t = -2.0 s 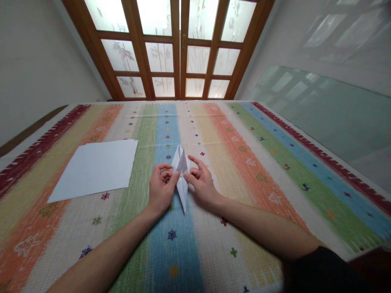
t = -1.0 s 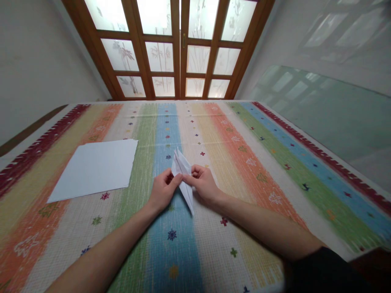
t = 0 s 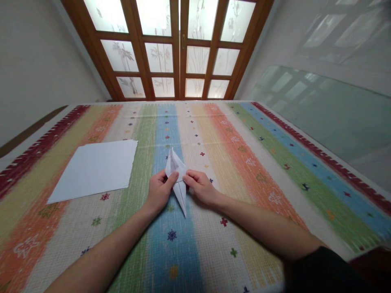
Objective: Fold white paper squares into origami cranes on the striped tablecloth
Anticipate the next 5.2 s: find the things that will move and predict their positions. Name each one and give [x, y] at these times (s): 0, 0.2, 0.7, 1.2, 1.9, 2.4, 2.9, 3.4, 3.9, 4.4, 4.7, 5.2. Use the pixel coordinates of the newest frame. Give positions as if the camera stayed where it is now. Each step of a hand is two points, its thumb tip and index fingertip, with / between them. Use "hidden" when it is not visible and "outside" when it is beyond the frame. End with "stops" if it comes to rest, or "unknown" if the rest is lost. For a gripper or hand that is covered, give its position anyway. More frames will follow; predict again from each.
white origami paper crane: [177, 176] [177, 176] [183, 168] [173, 173] [176, 173] [182, 162] [179, 163] stops
left hand: [179, 174]/[178, 178] [180, 173]/[178, 179] [187, 179]/[182, 172] [172, 169]/[162, 167] [174, 172]/[172, 169] [179, 180]/[181, 175] [182, 176]/[180, 179] [179, 175]/[168, 176] [177, 173]/[168, 173] [175, 172]/[172, 171] [177, 176]/[174, 171] [175, 174]/[175, 177]
right hand: [181, 177]/[188, 186] [180, 180]/[188, 187] [183, 182]/[189, 187] [187, 179]/[178, 171] [184, 181]/[175, 181] [184, 175]/[182, 175] [184, 174]/[185, 163] [182, 176]/[180, 163] [180, 174]/[180, 165] [179, 178]/[180, 170] [180, 177]/[181, 172] [177, 182]/[182, 165]

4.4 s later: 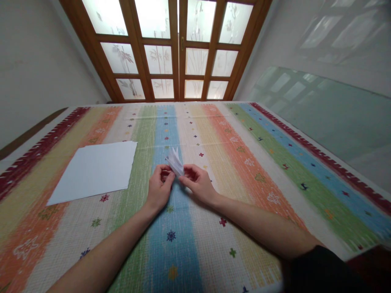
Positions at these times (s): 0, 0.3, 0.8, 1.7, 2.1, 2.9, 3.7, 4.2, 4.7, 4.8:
white origami paper crane: [175, 164] [176, 164] [175, 163] [178, 172] [177, 169] [182, 168] [186, 181] [184, 180] [185, 178] [184, 175]
left hand: [175, 173]/[171, 171] [176, 177]/[173, 172] [174, 174]/[174, 177] [185, 184]/[178, 177] [184, 183]/[178, 176] [179, 178]/[179, 176] [180, 184]/[179, 182] [182, 184]/[181, 181] [179, 182]/[177, 181] [179, 180]/[178, 179]
right hand: [178, 178]/[179, 171] [179, 178]/[181, 172] [177, 183]/[181, 165] [177, 190]/[181, 181] [178, 186]/[184, 180] [181, 178]/[185, 174] [182, 183]/[189, 186] [182, 184]/[192, 183] [183, 181]/[193, 181] [183, 178]/[192, 180]

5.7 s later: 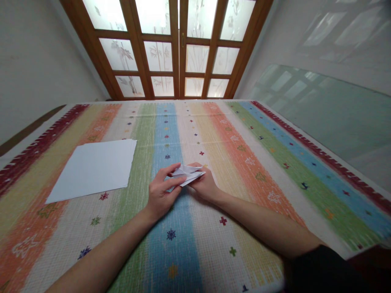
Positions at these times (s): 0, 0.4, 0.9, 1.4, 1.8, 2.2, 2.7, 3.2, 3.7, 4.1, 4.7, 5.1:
white origami paper crane: [188, 174] [187, 174] [179, 168] [180, 183] [181, 190] [184, 189] [187, 181] [186, 174] [179, 171] [176, 169] [179, 177] [178, 178]
left hand: [180, 182]/[186, 180] [182, 181]/[184, 177] [180, 175]/[178, 173] [178, 174]/[173, 180] [176, 173]/[173, 185] [178, 175]/[177, 186] [186, 184]/[185, 185] [184, 179]/[180, 174] [181, 176]/[180, 173] [175, 169]/[175, 171] [179, 173]/[176, 166] [185, 181]/[179, 167]
right hand: [182, 180]/[183, 175] [180, 179]/[184, 177] [181, 178]/[185, 163] [180, 178]/[183, 179] [178, 180]/[184, 181] [180, 177]/[184, 177] [185, 168]/[189, 170] [187, 165]/[189, 170] [182, 173]/[182, 170] [187, 170]/[185, 167] [184, 173]/[183, 168] [186, 174]/[187, 174]

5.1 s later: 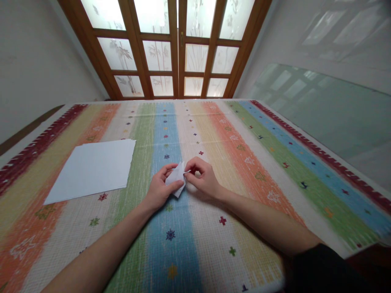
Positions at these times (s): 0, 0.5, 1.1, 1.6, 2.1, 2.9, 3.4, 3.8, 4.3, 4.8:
white origami paper crane: [177, 178] [175, 178] [175, 179] [174, 178] [179, 174] [180, 175] [179, 178] [181, 177] [180, 175] [177, 162]
left hand: [185, 181]/[178, 167] [182, 181]/[177, 177] [181, 179]/[178, 176] [179, 175]/[169, 173] [174, 170]/[173, 168] [178, 175]/[179, 176] [174, 172]/[176, 182] [179, 179]/[175, 189] [175, 179]/[172, 189] [161, 165]/[163, 169]
right hand: [185, 174]/[186, 174] [185, 177]/[182, 182] [183, 177]/[180, 182] [179, 177]/[182, 178] [184, 168]/[186, 169] [178, 177]/[182, 176] [179, 176]/[183, 177] [182, 171]/[187, 177] [185, 174]/[189, 177] [194, 161]/[195, 163]

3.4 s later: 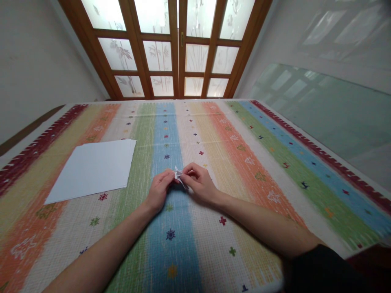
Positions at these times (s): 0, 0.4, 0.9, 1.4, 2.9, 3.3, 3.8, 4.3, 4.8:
white origami paper crane: [179, 178] [181, 177] [180, 175] [177, 162] [180, 165] [180, 170] stops
left hand: [174, 172]/[176, 182] [179, 179]/[175, 189] [175, 179]/[172, 189] [161, 165]/[163, 169] [164, 166]/[160, 168] [176, 173]/[175, 179] [172, 173]/[171, 182] [166, 172]/[166, 184] [166, 173]/[167, 183]
right hand: [180, 176]/[183, 177] [182, 171]/[187, 177] [185, 174]/[189, 177] [194, 161]/[195, 163] [189, 164]/[193, 171] [190, 164]/[190, 172] [195, 160]/[190, 166] stops

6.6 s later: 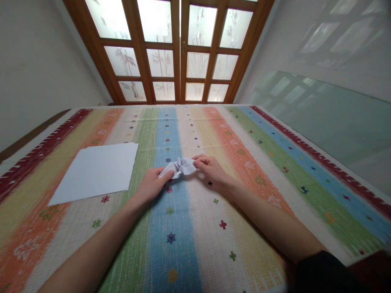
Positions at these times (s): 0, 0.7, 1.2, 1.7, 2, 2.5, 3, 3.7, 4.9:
white origami paper crane: [180, 168] [182, 169] [182, 169] [182, 168] [182, 163] [184, 163] [183, 163] [183, 160] [181, 169]
left hand: [175, 172]/[171, 182] [166, 171]/[171, 178] [165, 170]/[170, 178] [167, 171]/[163, 180] [166, 169]/[166, 170] [159, 169]/[159, 167] [156, 167]/[155, 166] [161, 164]/[163, 170] [168, 170]/[166, 171]
right hand: [193, 163]/[193, 170] [200, 168]/[200, 174] [199, 168]/[202, 175] [197, 168]/[200, 173] [198, 165]/[196, 167] [205, 155]/[201, 156] [207, 155]/[203, 155] [204, 155]/[204, 164] [197, 164]/[191, 154]

